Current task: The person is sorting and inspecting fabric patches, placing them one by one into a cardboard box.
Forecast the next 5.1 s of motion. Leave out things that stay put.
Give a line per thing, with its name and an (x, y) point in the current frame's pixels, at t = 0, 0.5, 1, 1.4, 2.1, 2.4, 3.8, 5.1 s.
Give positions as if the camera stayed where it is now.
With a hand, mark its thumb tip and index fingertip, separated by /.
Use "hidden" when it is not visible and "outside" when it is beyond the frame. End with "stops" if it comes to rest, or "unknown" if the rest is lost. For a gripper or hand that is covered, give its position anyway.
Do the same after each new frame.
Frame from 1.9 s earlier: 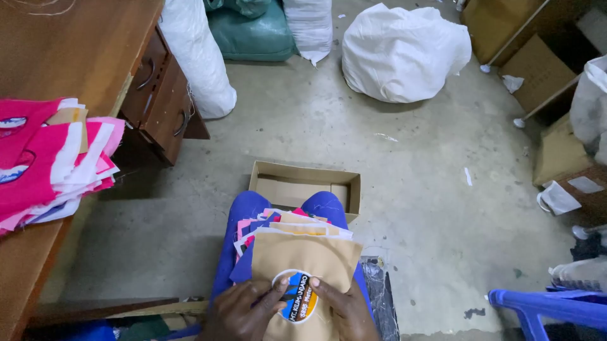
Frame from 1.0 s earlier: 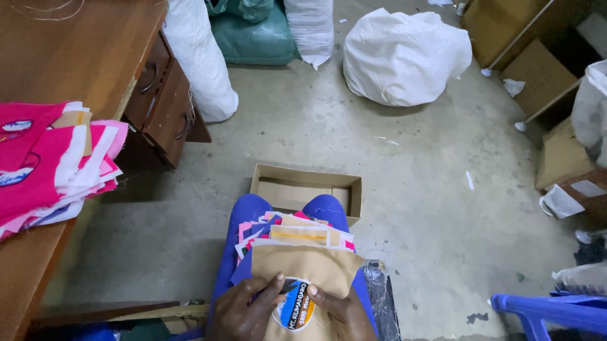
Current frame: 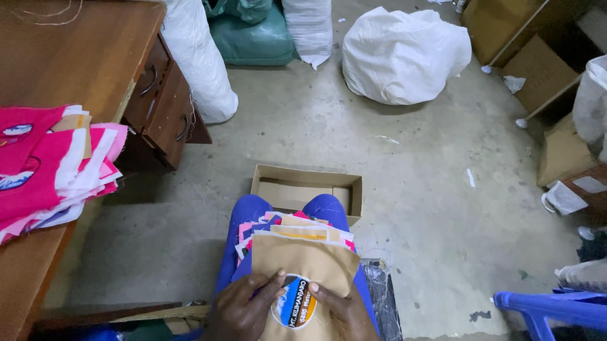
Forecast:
tan fabric patch with round Kilimanjaro logo: (299, 293) (305, 287) (301, 275) (301, 277) (301, 285) (300, 282) (306, 273) (304, 265)
purple-handled thread snips: (275, 294) (293, 303) (292, 293) (284, 297) (285, 304) (286, 297) (292, 296) (288, 288)
left hand: (281, 293)/(282, 272) (302, 304)/(296, 285) (297, 298)/(292, 275) (298, 300)/(294, 278) (281, 300)/(295, 284) (289, 295)/(292, 278) (298, 299)/(294, 276) (296, 295)/(291, 272)
right hand: (310, 283)/(308, 252) (318, 272)/(315, 253) (321, 276)/(328, 254) (323, 275)/(328, 252) (320, 275)/(327, 250) (317, 275)/(322, 249) (327, 273)/(338, 250) (323, 268)/(327, 243)

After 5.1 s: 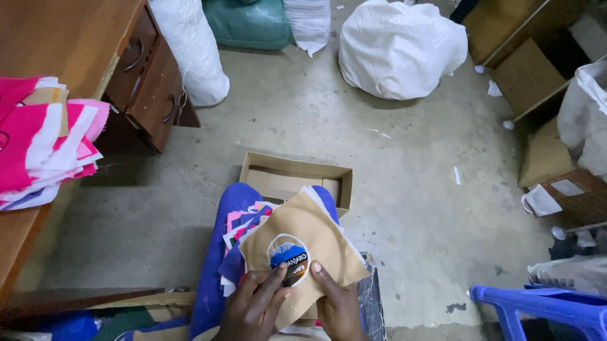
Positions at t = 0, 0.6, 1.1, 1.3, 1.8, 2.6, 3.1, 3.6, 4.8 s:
tan fabric patch with round Kilimanjaro logo: (297, 260) (296, 261) (296, 263) (297, 263) (299, 263) (293, 263) (293, 265) (300, 277) (298, 281)
right hand: (316, 264)/(320, 238) (315, 268)/(324, 241) (315, 268)/(321, 243) (316, 268)/(323, 242) (316, 269)/(325, 240) (313, 268)/(318, 244) stops

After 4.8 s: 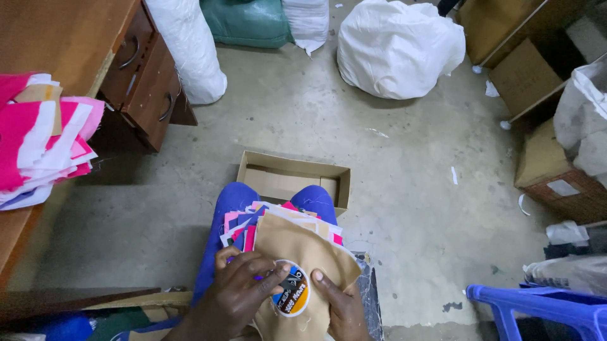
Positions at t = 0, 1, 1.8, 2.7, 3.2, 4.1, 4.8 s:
tan fabric patch with round Kilimanjaro logo: (296, 280) (293, 287) (297, 254) (300, 253) (295, 255) (295, 249) (296, 256)
purple-handled thread snips: (271, 279) (270, 277) (282, 281) (278, 281) (283, 281) (285, 290) (259, 257)
left hand: (276, 285)/(287, 267) (278, 284)/(285, 267) (290, 284)/(286, 265) (286, 284)/(284, 262) (286, 282)/(287, 268) (306, 304)/(288, 248) (253, 245)/(274, 226)
right hand: (315, 270)/(314, 246) (304, 271)/(298, 244) (320, 263)/(325, 241) (319, 265)/(320, 238) (316, 267)/(314, 240) (316, 253)/(283, 250) (319, 253)/(307, 242)

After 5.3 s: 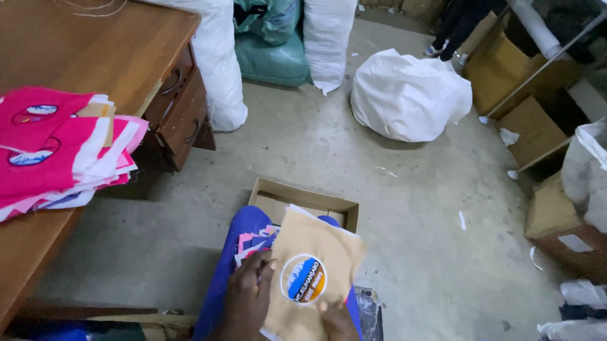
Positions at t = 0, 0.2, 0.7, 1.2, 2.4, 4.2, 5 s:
tan fabric patch with round Kilimanjaro logo: (306, 275) (321, 276) (332, 277) (327, 279) (329, 275) (336, 282) (331, 284)
purple-handled thread snips: (286, 284) (289, 288) (299, 297) stops
left hand: (271, 265)/(274, 259) (252, 262)/(248, 233) (305, 305)/(301, 279) (303, 300)/(299, 278) stops
right hand: (318, 304)/(320, 267) (326, 281)/(328, 264) (330, 289)/(333, 264) (325, 292)/(334, 265) (340, 281)/(321, 278) (341, 295)/(319, 278) (340, 295)/(322, 277)

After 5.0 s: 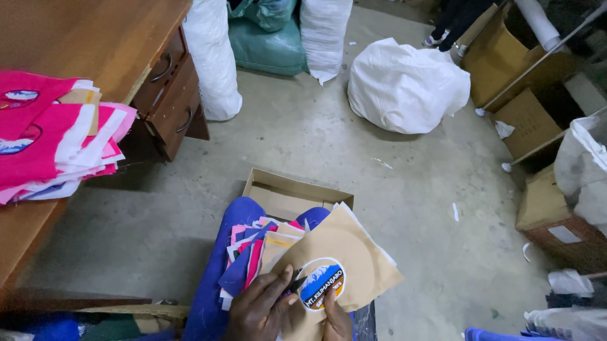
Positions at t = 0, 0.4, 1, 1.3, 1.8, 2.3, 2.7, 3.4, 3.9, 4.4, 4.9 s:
tan fabric patch with round Kilimanjaro logo: (324, 277) (326, 274) (328, 265) (331, 258) (329, 261) (327, 258) (325, 259) (323, 263) (318, 261) stops
left hand: (295, 294)/(289, 270) (291, 292)/(285, 270) (292, 295)/(294, 277) (291, 301)/(296, 280) (295, 297)/(295, 275) (292, 295)/(292, 278) (294, 290)/(292, 276) (293, 296)/(296, 278) stops
right hand: (333, 288)/(315, 270) (338, 284)/(304, 264) (333, 276)/(323, 255) (334, 271)/(326, 253) (329, 274)/(321, 257) (332, 268)/(324, 250) (331, 267)/(316, 250) (329, 270)/(324, 248) (335, 269)/(324, 249) (333, 270)/(319, 254) (329, 272)/(320, 259)

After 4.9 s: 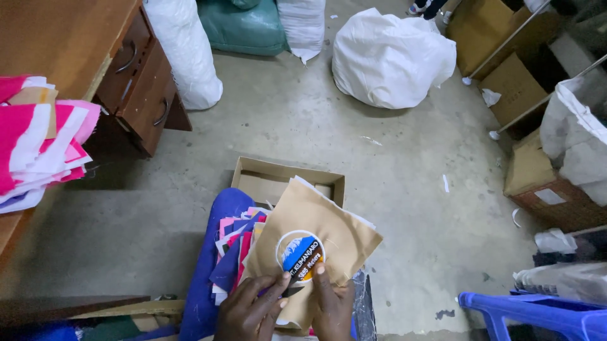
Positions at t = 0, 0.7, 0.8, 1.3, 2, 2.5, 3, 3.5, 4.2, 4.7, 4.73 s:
tan fabric patch with round Kilimanjaro logo: (306, 251) (309, 249) (310, 250) (310, 245) (302, 251) (303, 253) (300, 253) (289, 272) (297, 270) (296, 277) (296, 277)
purple-handled thread snips: (285, 291) (284, 289) (284, 289) (280, 287) (282, 284) (279, 285) (277, 286) (271, 288) stops
left hand: (282, 296)/(286, 274) (283, 297)/(291, 271) (283, 295)/(291, 271) (279, 291)/(283, 267) (278, 288)/(284, 275) (277, 287)/(282, 273) (278, 289)/(278, 274) (267, 297)/(283, 283) (269, 295)/(279, 277) (276, 296)/(284, 282) (276, 295)/(284, 282)
right hand: (319, 264)/(310, 250) (321, 264)/(321, 245) (321, 267)/(326, 244) (315, 264)/(322, 241) (313, 263)/(314, 242) (313, 267)/(312, 245) (314, 263)/(307, 241) (300, 274)/(285, 252) (309, 273)/(303, 245) (308, 278)/(298, 251) (307, 278)/(297, 251)

